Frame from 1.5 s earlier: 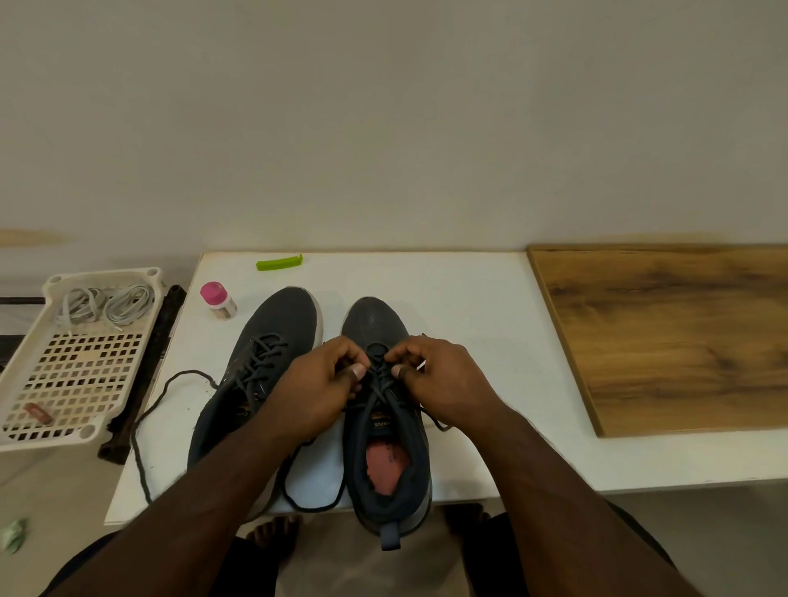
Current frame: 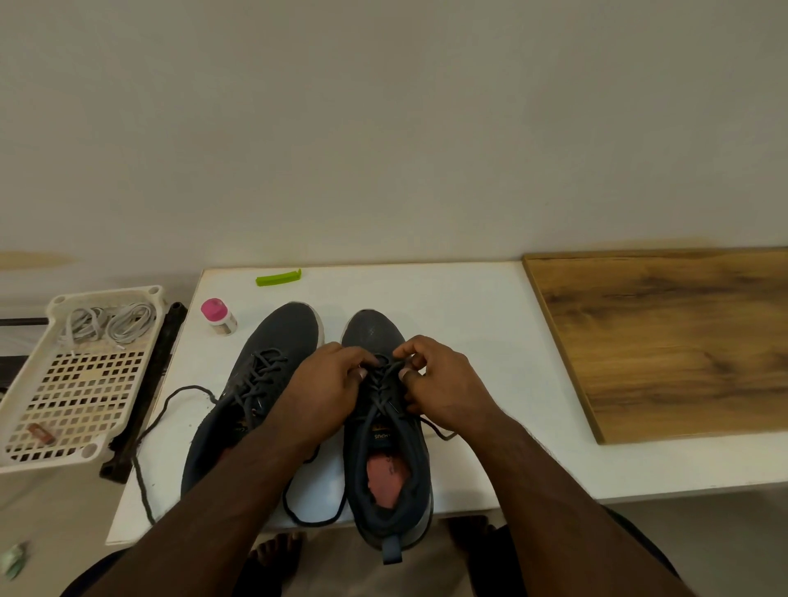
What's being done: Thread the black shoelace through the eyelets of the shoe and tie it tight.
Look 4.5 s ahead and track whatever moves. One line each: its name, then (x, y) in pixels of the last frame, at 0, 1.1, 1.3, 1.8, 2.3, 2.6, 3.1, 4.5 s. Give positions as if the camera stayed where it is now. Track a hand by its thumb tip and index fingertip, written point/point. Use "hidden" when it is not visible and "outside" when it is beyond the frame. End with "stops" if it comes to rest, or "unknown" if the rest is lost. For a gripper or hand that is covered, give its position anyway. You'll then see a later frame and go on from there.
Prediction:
left hand: (360, 368)/(376, 362) (352, 355)/(359, 356) (356, 358)/(365, 363) (358, 357)/(366, 365) (363, 365)/(369, 364) (360, 368)/(369, 362) (361, 369)/(366, 361) (364, 371)/(371, 374)
right hand: (403, 369)/(391, 357) (403, 373)/(391, 359) (402, 373)/(391, 359) (398, 375)/(385, 372) (400, 369)/(391, 370) (399, 373)/(386, 368) (404, 365)/(391, 367) (401, 367)/(398, 373)

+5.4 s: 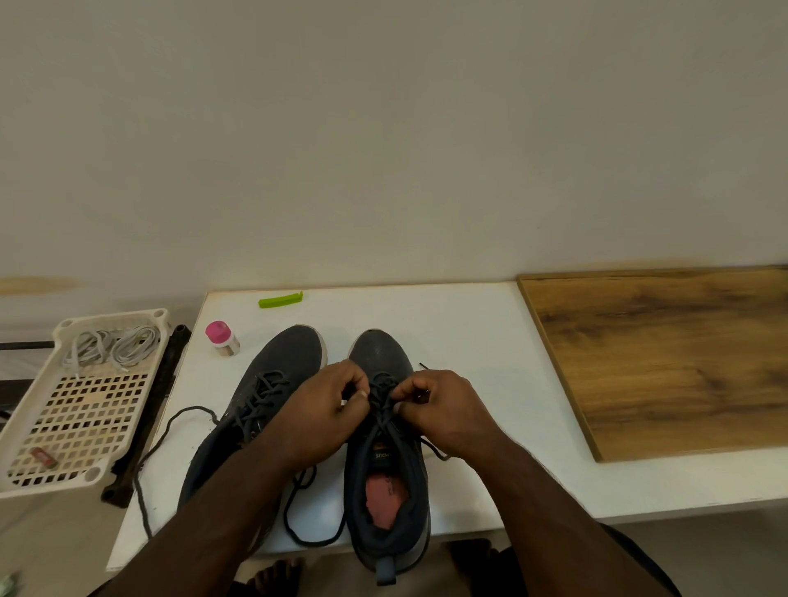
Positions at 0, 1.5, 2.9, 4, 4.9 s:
black shoelace: (382, 402) (380, 406) (380, 405) (381, 409) (381, 428)
left hand: (363, 398)/(366, 402) (362, 405)/(370, 404) (364, 404)/(369, 402) (366, 410)/(371, 405) (323, 434)/(320, 429)
right hand: (394, 406)/(386, 403) (397, 404)/(389, 404) (395, 407)/(392, 400) (395, 410)/(394, 411) (415, 433)/(410, 434)

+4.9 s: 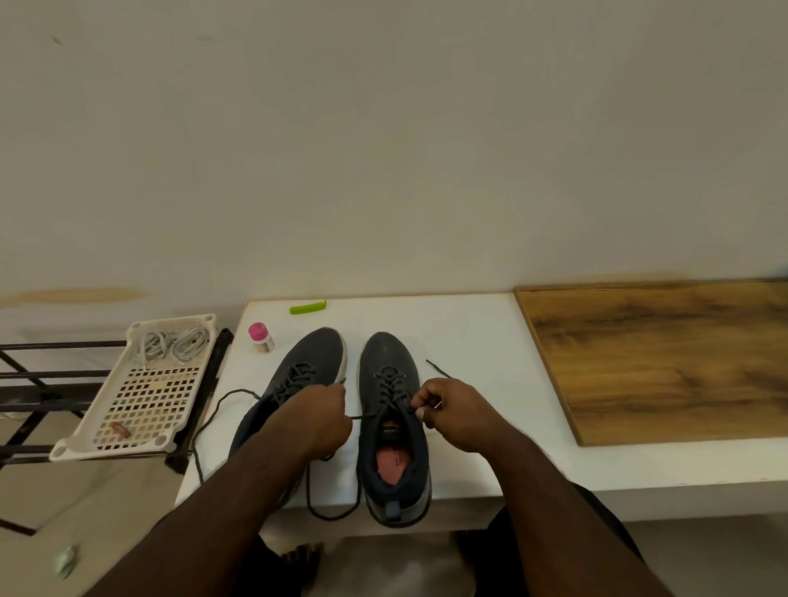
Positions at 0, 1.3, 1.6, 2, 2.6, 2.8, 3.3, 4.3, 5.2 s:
dark grey sneaker: (392, 427) (383, 443) (383, 443) (383, 443) (383, 443) (385, 425) (387, 414) stops
black shoelace: (389, 404) (400, 367) (370, 312) (368, 304) (387, 408) (385, 396) (391, 392) (389, 394) (382, 390)
left hand: (342, 407)/(340, 406) (342, 247)/(362, 241) (357, 191)/(379, 185) (373, 182)/(391, 176) (351, 365)/(354, 377) (374, 393)/(388, 381) (377, 392)/(388, 390) (377, 388)/(383, 391) (360, 379)/(377, 371)
right hand: (417, 411)/(413, 410) (421, 228)/(404, 227) (391, 213)/(385, 190) (366, 219)/(388, 194) (429, 386)/(424, 372) (399, 396)/(380, 393) (405, 391)/(395, 389) (404, 386)/(395, 384) (396, 382)/(384, 384)

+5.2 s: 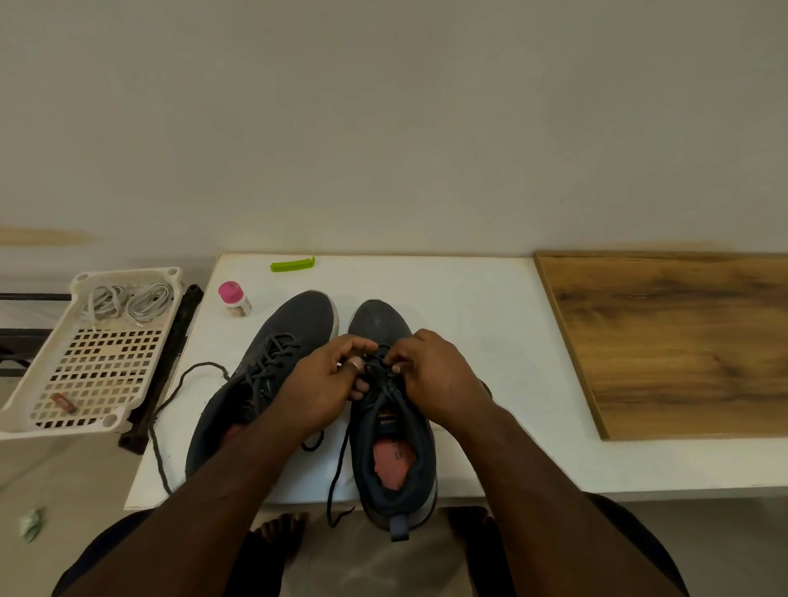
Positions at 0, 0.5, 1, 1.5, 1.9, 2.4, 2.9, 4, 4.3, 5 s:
left hand: (355, 357)/(376, 349) (359, 362)/(376, 342) (361, 350)/(368, 354) (359, 344)/(366, 352) (368, 350)/(374, 357) (371, 355)/(377, 345) (372, 368)/(383, 362) stops
right hand: (398, 363)/(383, 363) (407, 354)/(399, 359) (415, 351)/(400, 352) (413, 351)/(398, 351) (405, 352)/(390, 347) (409, 355)/(392, 349) (409, 354)/(397, 350) (411, 358)/(399, 348) (403, 374)/(394, 367) (402, 372)/(394, 372)

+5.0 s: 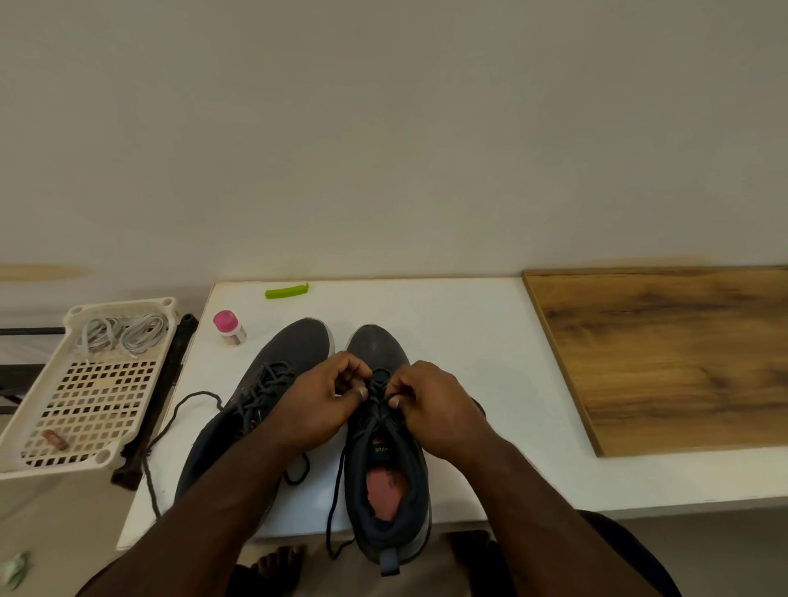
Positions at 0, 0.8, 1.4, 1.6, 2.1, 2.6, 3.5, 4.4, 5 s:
dark grey sneaker: (384, 446) (379, 441) (379, 442) (378, 440) (375, 445) (376, 447) outside stops
black shoelace: (379, 399) (377, 401) (374, 402) (374, 409) (374, 425) (375, 425) (395, 491) (357, 381) (349, 348)
left hand: (363, 388)/(369, 378) (358, 405)/(364, 411) (346, 408)/(355, 400) (343, 432)/(351, 423) (336, 434)/(334, 443) (342, 434)/(336, 445) (294, 286)/(338, 300) (315, 119)/(346, 108) (328, 106)/(351, 92)
right hand: (397, 396)/(388, 396) (401, 395)/(384, 380) (395, 401)/(390, 394) (407, 424)/(402, 423) (426, 434)/(422, 437) (436, 431)/(437, 437) (459, 282)/(415, 260) (372, 164)/(379, 156) (350, 157)/(343, 139)

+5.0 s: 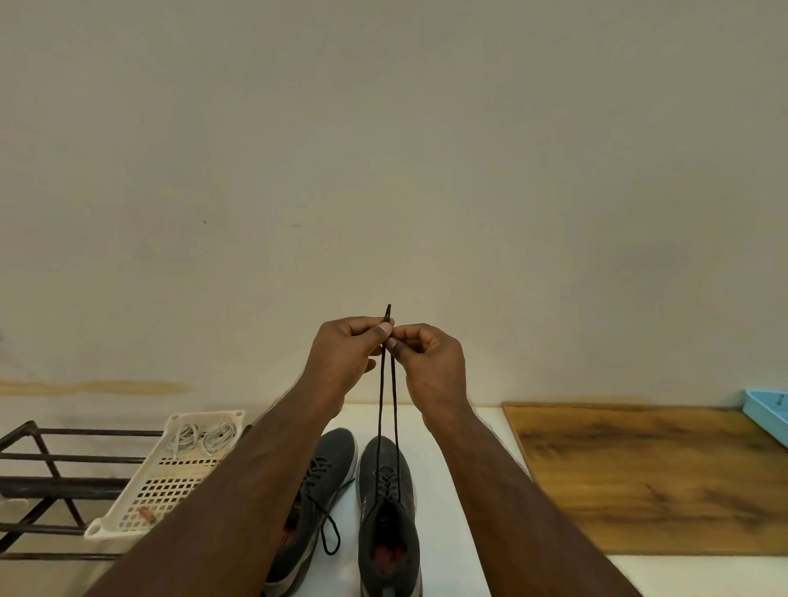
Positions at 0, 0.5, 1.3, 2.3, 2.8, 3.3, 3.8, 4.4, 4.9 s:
dark grey sneaker: (388, 517) (388, 517) (387, 520) (319, 519) (328, 481) stops
dark grey sneaker: (313, 502) (313, 502) (307, 502) (320, 408) (401, 485) (405, 518) stops
black shoelace: (388, 406) (388, 402) (388, 486) (361, 462) (330, 467) stops
black shoelace: (316, 482) (316, 482) (318, 477) (328, 370) (402, 447) (409, 493) (400, 491) (414, 473) (409, 407)
left hand: (386, 323)/(393, 318) (380, 324)/(384, 325) (292, 477)/(300, 445) (292, 394)/(300, 391) (386, 472)/(390, 464) (396, 510)/(389, 488) (380, 504)/(383, 489) (388, 466)/(391, 459) (382, 385)/(378, 358)
right hand: (391, 337)/(389, 331) (382, 373)/(375, 373) (410, 483)/(403, 477) (329, 497)/(340, 483) (436, 449)/(421, 464) (425, 488)/(429, 487) (434, 519)/(431, 515) (450, 417)/(434, 410) (435, 393)/(434, 395)

